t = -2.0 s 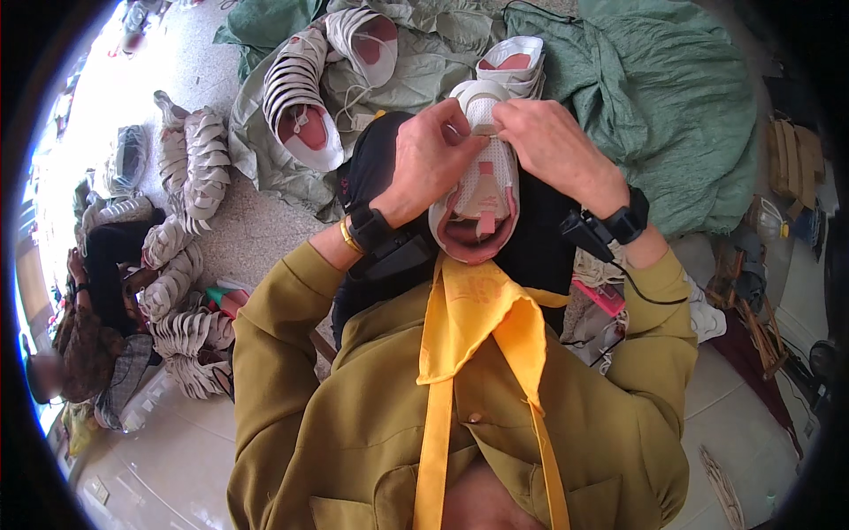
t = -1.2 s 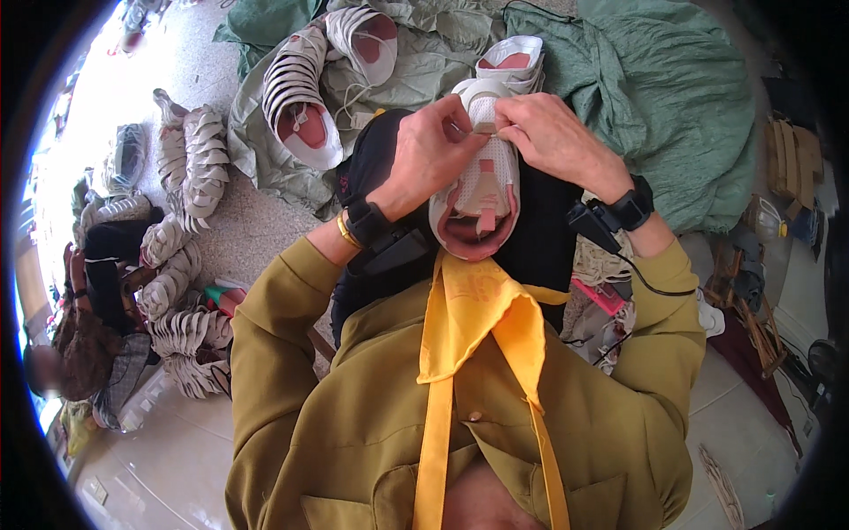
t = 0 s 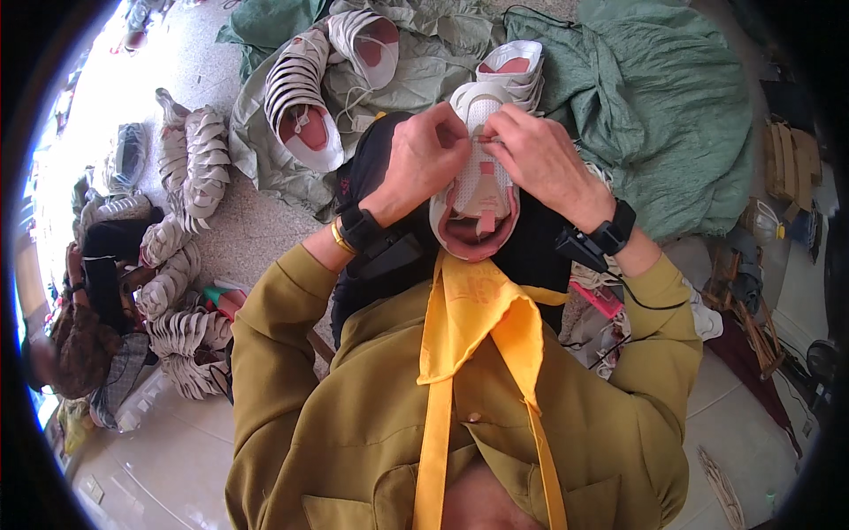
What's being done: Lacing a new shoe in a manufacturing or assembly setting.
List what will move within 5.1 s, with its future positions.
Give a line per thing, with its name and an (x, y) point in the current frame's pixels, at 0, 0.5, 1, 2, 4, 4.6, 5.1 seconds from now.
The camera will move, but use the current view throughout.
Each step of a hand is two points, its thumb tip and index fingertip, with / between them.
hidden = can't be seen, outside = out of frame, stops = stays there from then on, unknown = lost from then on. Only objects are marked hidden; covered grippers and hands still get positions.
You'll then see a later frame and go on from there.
left hand: (464, 139)/(456, 134) (474, 133)/(470, 124) (398, 122)/(395, 124) (392, 130)/(388, 124) (189, 147)/(187, 147) (140, 183)/(140, 185) (131, 187)/(132, 190)
right hand: (494, 140)/(500, 131) (493, 135)/(497, 125) (496, 141)/(505, 129) (528, 143)/(530, 133) (708, 144)/(705, 128) (710, 204)/(708, 194) (716, 230)/(715, 221)

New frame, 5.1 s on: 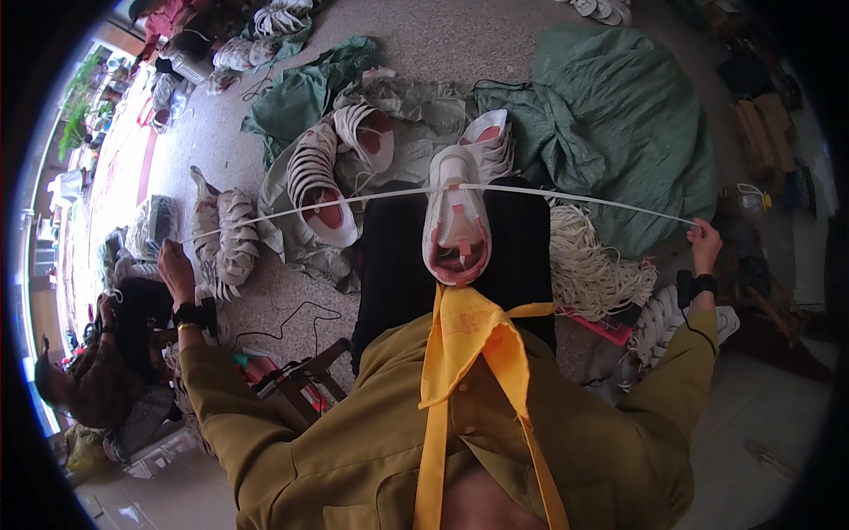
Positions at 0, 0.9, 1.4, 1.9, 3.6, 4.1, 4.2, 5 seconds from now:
left hand: (174, 242)/(175, 245) (169, 248)/(166, 250) (181, 208)/(182, 214) (389, 232)/(387, 236) (434, 185)/(431, 187) (436, 186)/(432, 187) stops
right hand: (699, 224)/(695, 216) (707, 232)/(704, 234) (680, 182)/(672, 189) (512, 200)/(501, 196) (475, 186)/(478, 178) unknown

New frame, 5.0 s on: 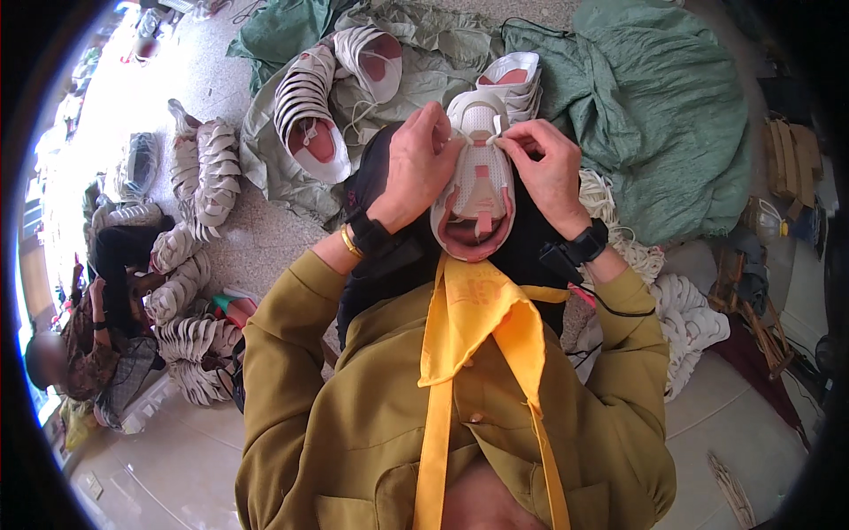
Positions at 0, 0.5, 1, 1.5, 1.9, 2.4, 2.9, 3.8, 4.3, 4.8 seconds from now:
flat white shoelace: (479, 139) (483, 142) (481, 144) (480, 139) (473, 140) (469, 143) (472, 141) (501, 127) (488, 137) (494, 144)
left hand: (461, 137)/(446, 132) (479, 155)/(451, 142) (483, 162)/(455, 141) (464, 158)/(450, 139) (459, 154)/(447, 142) (456, 151)/(452, 140) (456, 149)/(449, 142) (494, 121)/(486, 114) (513, 152)/(477, 105) (500, 135)/(479, 118)
right hand: (502, 141)/(513, 130) (501, 157)/(508, 145) (509, 154)/(511, 150) (504, 157)/(499, 148) (475, 179)/(477, 170) (476, 154)/(477, 146) (488, 154)/(491, 150) (548, 85)/(535, 82) (509, 145)/(492, 131) (506, 140)/(508, 131)

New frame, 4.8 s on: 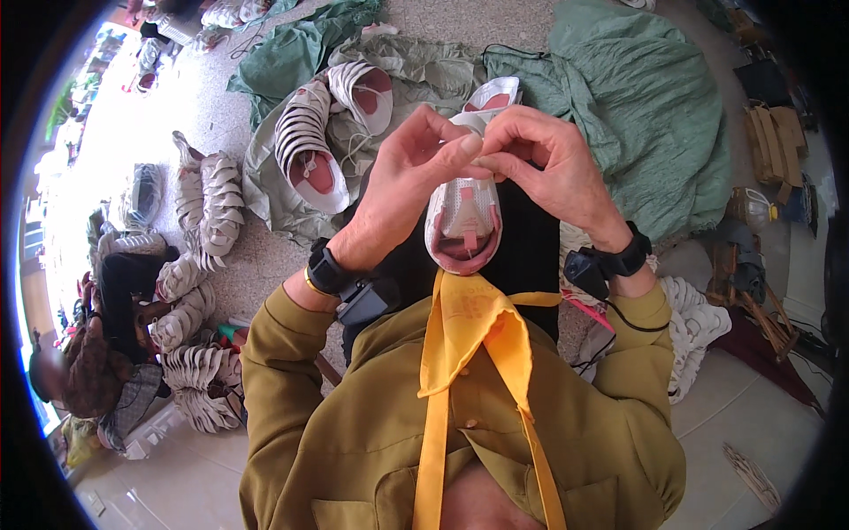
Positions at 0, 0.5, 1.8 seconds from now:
left hand: (478, 152)/(461, 139) (469, 152)/(466, 146) (467, 175)/(459, 144)
right hand: (485, 157)/(486, 149) (500, 140)/(493, 134) (515, 104)/(514, 111)

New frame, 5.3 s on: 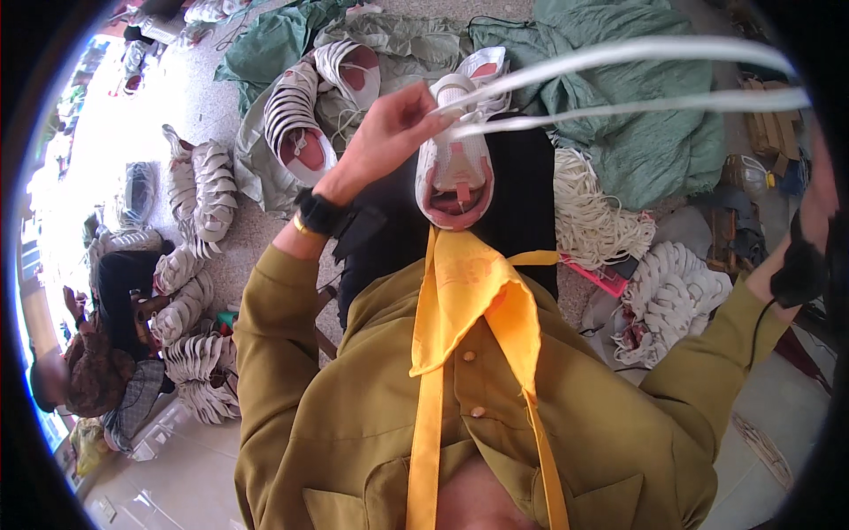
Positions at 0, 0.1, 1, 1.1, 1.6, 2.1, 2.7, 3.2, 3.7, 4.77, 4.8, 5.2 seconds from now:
flat white shoelace: (557, 95) (552, 105) (442, 135) (446, 133) (455, 134) (451, 134) (452, 136) (451, 134) (451, 135) (456, 134) stops
left hand: (448, 119)/(433, 122) (427, 137)/(413, 144) (289, 189)/(276, 185) (308, 177)/(296, 169) (429, 132)/(421, 127) (435, 131)/(428, 124) (441, 129)/(430, 124) (438, 117)/(438, 125) (436, 123)/(436, 127) (443, 125)/(439, 130) (444, 125)/(439, 130) (447, 142)/(437, 127)

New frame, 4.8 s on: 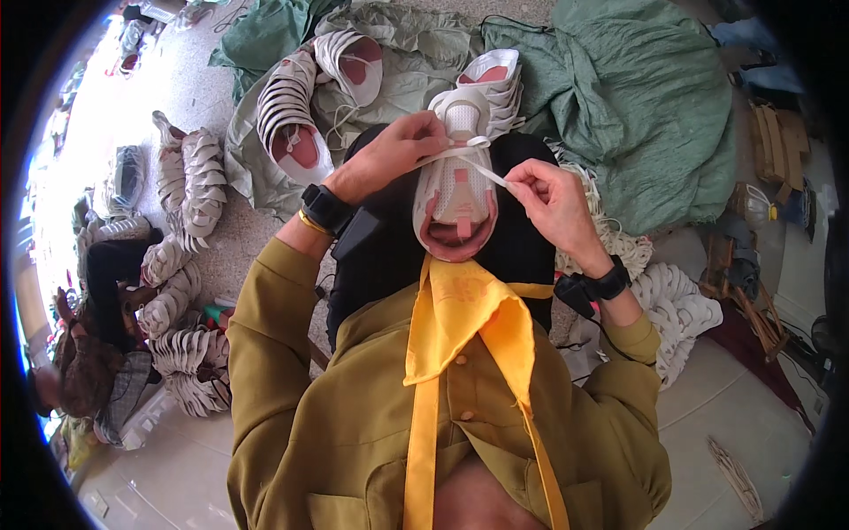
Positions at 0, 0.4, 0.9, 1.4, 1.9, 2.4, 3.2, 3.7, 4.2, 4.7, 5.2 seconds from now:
flat white shoelace: (460, 152) (463, 155) (465, 155) (457, 159) (456, 157) (456, 155) (458, 154) (455, 151) (454, 152) (451, 149) (443, 145)
left hand: (449, 141)/(443, 146) (450, 159)/(441, 141) (452, 162)/(437, 159) (416, 180)/(401, 175) (419, 170)/(408, 162) (411, 162)/(404, 154) (337, 191)/(326, 193) (314, 183)/(300, 185) (280, 190)/(270, 194) (217, 187)/(213, 191) (168, 192)/(167, 195)
right hand: (511, 185)/(512, 184) (525, 190)/(526, 190) (494, 177)/(504, 159) (483, 172)/(494, 162) (487, 169)/(490, 156) (511, 169)/(508, 161) (610, 184)/(609, 175) (626, 186)/(624, 176) (637, 183)/(636, 172) (670, 186)/(670, 175) (693, 200)/(693, 191)

